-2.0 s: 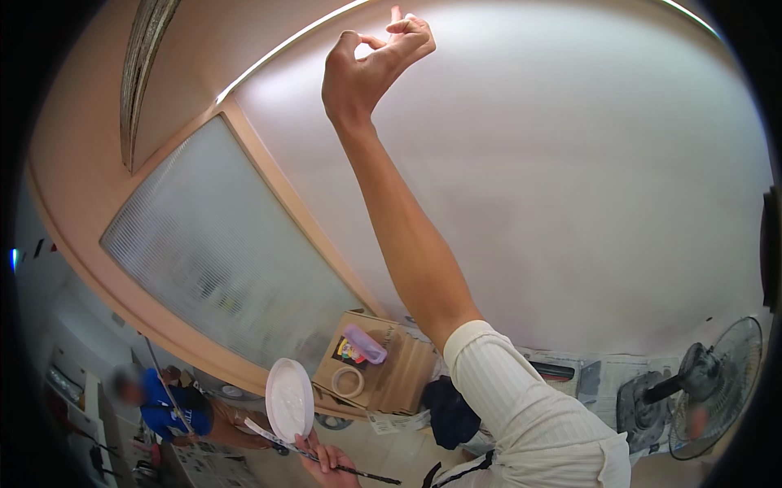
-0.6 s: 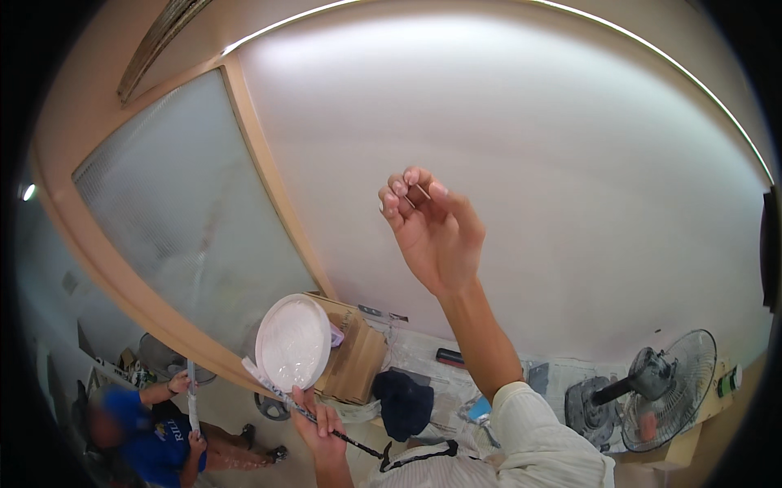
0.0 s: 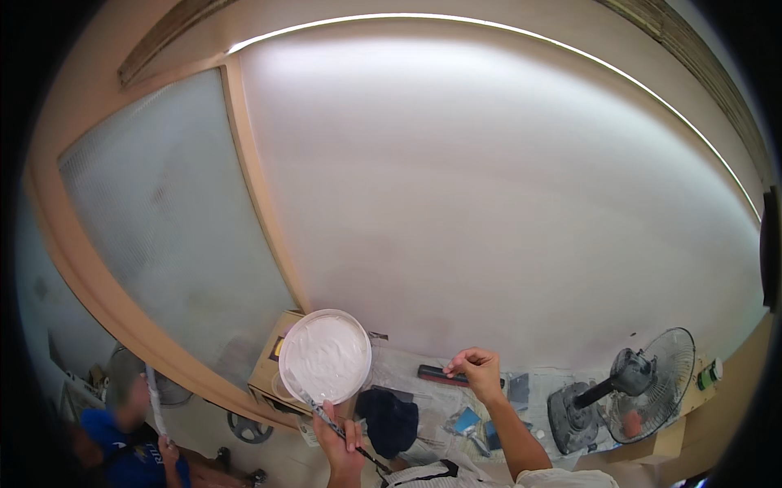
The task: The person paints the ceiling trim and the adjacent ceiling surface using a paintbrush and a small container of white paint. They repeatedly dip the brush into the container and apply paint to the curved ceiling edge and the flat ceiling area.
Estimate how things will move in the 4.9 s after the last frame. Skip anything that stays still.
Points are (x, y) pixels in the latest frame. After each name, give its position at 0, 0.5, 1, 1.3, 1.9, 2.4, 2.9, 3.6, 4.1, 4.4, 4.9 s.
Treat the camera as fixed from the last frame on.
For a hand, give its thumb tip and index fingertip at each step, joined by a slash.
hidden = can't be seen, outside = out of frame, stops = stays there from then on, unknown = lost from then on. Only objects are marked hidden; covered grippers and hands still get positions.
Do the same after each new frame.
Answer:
round plastic lid with white paint: (325, 356) (340, 351) (340, 363) (337, 375) (368, 422) outside outside (291, 483) (313, 476) (338, 447) (340, 354)
thin black-handled paintbrush: (335, 426) (343, 418) (350, 426) (353, 440) (348, 469) outside outside outside outside (319, 482) (409, 478)
left hand: (321, 408)/(328, 401) (334, 402)/(340, 395) (342, 413)/(344, 407) (343, 424)/(343, 412) (349, 456)/(353, 453) outside outside outside outside/(296, 487) (313, 471)/(320, 464) (315, 390)/(321, 381)
right hand: (454, 358)/(454, 362) (444, 371)/(439, 381) (436, 388)/(440, 393) (447, 394)/(452, 407) (460, 462)/(461, 470) outside outside outside outside outside (406, 486)/(404, 471)

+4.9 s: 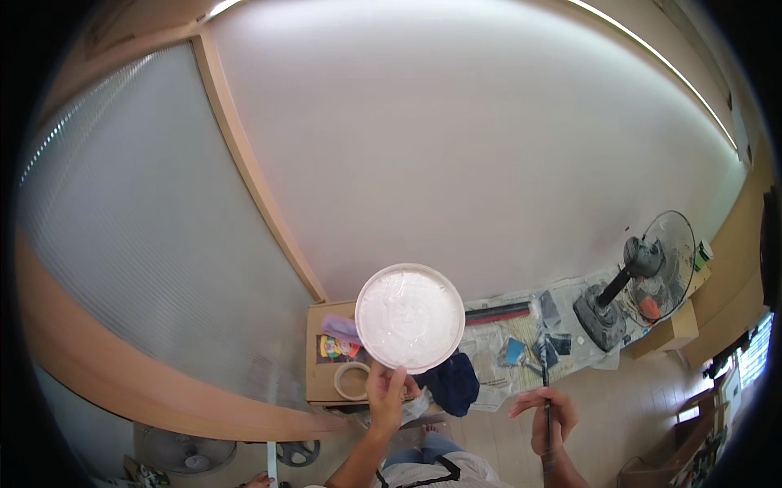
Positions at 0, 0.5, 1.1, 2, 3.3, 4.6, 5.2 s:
round plastic lid with white paint: (409, 317) (353, 304) (355, 285) (368, 284) (361, 270) (370, 271) (357, 264)
thin black-handled paintbrush: (546, 396) (562, 316) (519, 271) (481, 263) (420, 37) (416, 30) (386, 39)
left hand: (400, 367)/(399, 355) (337, 355)/(338, 339) (339, 343)/(337, 321) (369, 344)/(356, 321) (350, 317)/(341, 303) (361, 323)/(354, 307) (350, 315)/(343, 297)
right hand: (546, 407)/(540, 392) (570, 320)/(564, 312) (518, 276)/(517, 265) (453, 265)/(450, 265) (385, 20)/(382, 14) (370, 8)/(373, 3) (345, 13)/(345, 9)

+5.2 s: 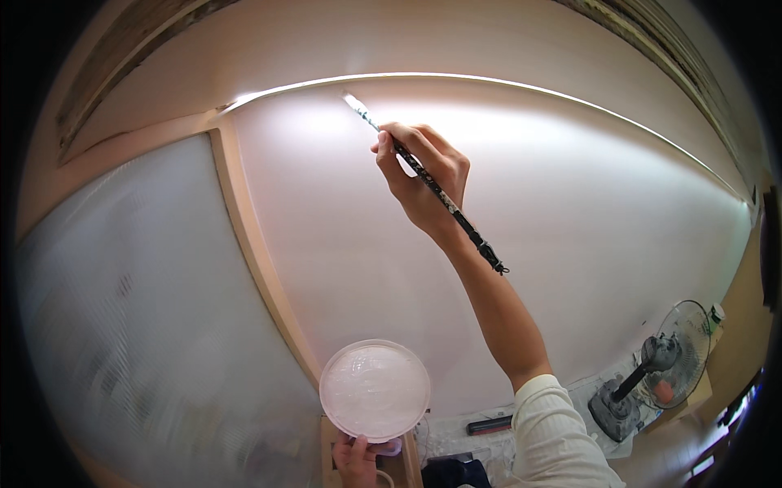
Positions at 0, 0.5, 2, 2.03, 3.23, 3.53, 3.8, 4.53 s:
thin black-handled paintbrush: (426, 177) (431, 185) (522, 185) (527, 187) (535, 185) (547, 189) (529, 183) (413, 191)
right hand: (382, 138)/(381, 132) (389, 140)/(389, 134) (496, 133)/(494, 131) (495, 134)/(495, 132) (503, 129)/(503, 130) (514, 135)/(514, 135) (493, 127)/(495, 128) (368, 147)/(369, 142)

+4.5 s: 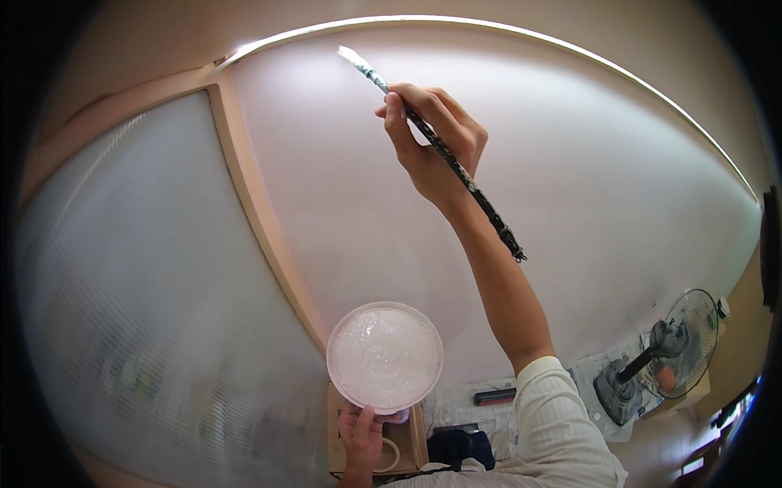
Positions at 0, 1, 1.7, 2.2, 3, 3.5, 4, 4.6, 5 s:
thin black-handled paintbrush: (440, 146) (459, 134) (519, 146) (426, 142) (451, 138) (435, 138) (453, 137) (481, 141) (495, 142)
right hand: (391, 98)/(392, 92) (413, 78)/(416, 76) (484, 85)/(482, 82) (380, 90)/(380, 85) (404, 79)/(406, 77) (385, 83)/(387, 81) (403, 75)/(403, 77) (435, 75)/(434, 75) (448, 76)/(450, 77)

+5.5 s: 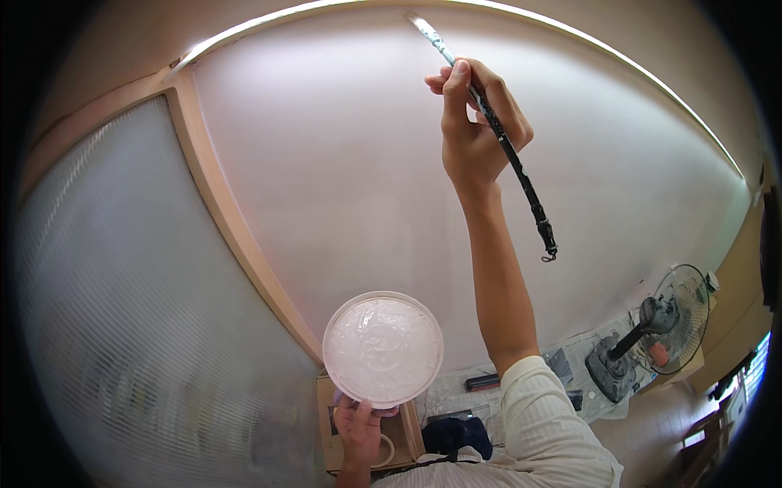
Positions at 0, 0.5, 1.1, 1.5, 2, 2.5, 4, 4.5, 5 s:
round plastic lid with white paint: (384, 349) (383, 348) (386, 347) (387, 347) (386, 348) (388, 351) (381, 365) (368, 366) (369, 366)
thin black-handled paintbrush: (497, 128) (495, 127) (557, 128) (586, 131) (579, 129) (603, 205) (472, 114) (453, 118) (449, 135)
left hand: (363, 401)/(363, 378) (364, 400)/(363, 377) (363, 399)/(364, 378) (363, 398)/(364, 376) (362, 398)/(361, 375) (359, 399)/(360, 371) (365, 419)/(357, 403) (343, 416)/(346, 393) (342, 414)/(344, 389)
right hand: (453, 64)/(452, 63) (452, 61)/(450, 58) (527, 65)/(524, 64) (559, 69)/(554, 68) (553, 67)/(547, 67) (600, 168)/(595, 161) (425, 64)/(424, 58) (408, 65)/(409, 59) (416, 75)/(415, 66)

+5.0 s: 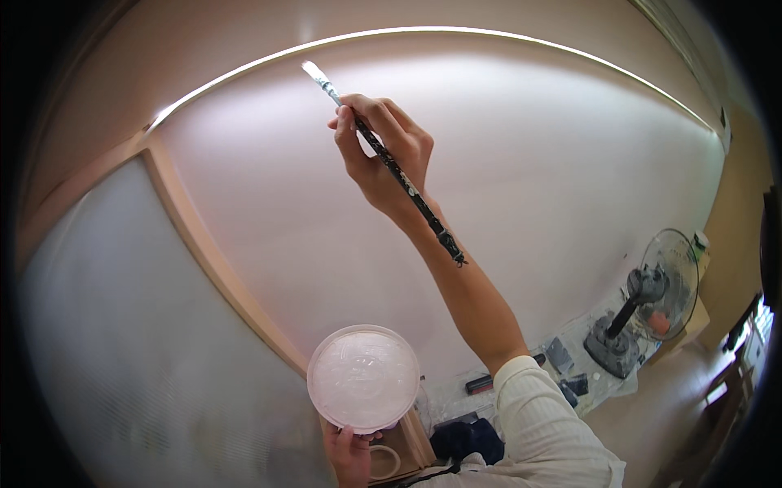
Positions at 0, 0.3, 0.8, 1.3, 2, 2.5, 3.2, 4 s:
round plastic lid with white paint: (363, 379) (336, 380) (352, 391) (377, 401) (451, 392) (440, 385) (411, 372) (391, 375)
thin black-handled paintbrush: (389, 160) (492, 258) (514, 365) (533, 352) (589, 323) (550, 328) (486, 288) (424, 154)
left hand: (345, 427)/(343, 405) (328, 440)/(324, 418) (340, 446)/(337, 425) (366, 461)/(367, 440) (469, 452)/(422, 428) (464, 442)/(424, 417) (422, 423)/(390, 398) (399, 429)/(377, 416)
right hand: (352, 112)/(349, 105) (482, 245)/(488, 235) (516, 371)/(518, 364) (531, 350)/(526, 339) (579, 325)/(577, 324) (516, 350)/(514, 347) (493, 267)/(483, 282) (375, 117)/(371, 102)

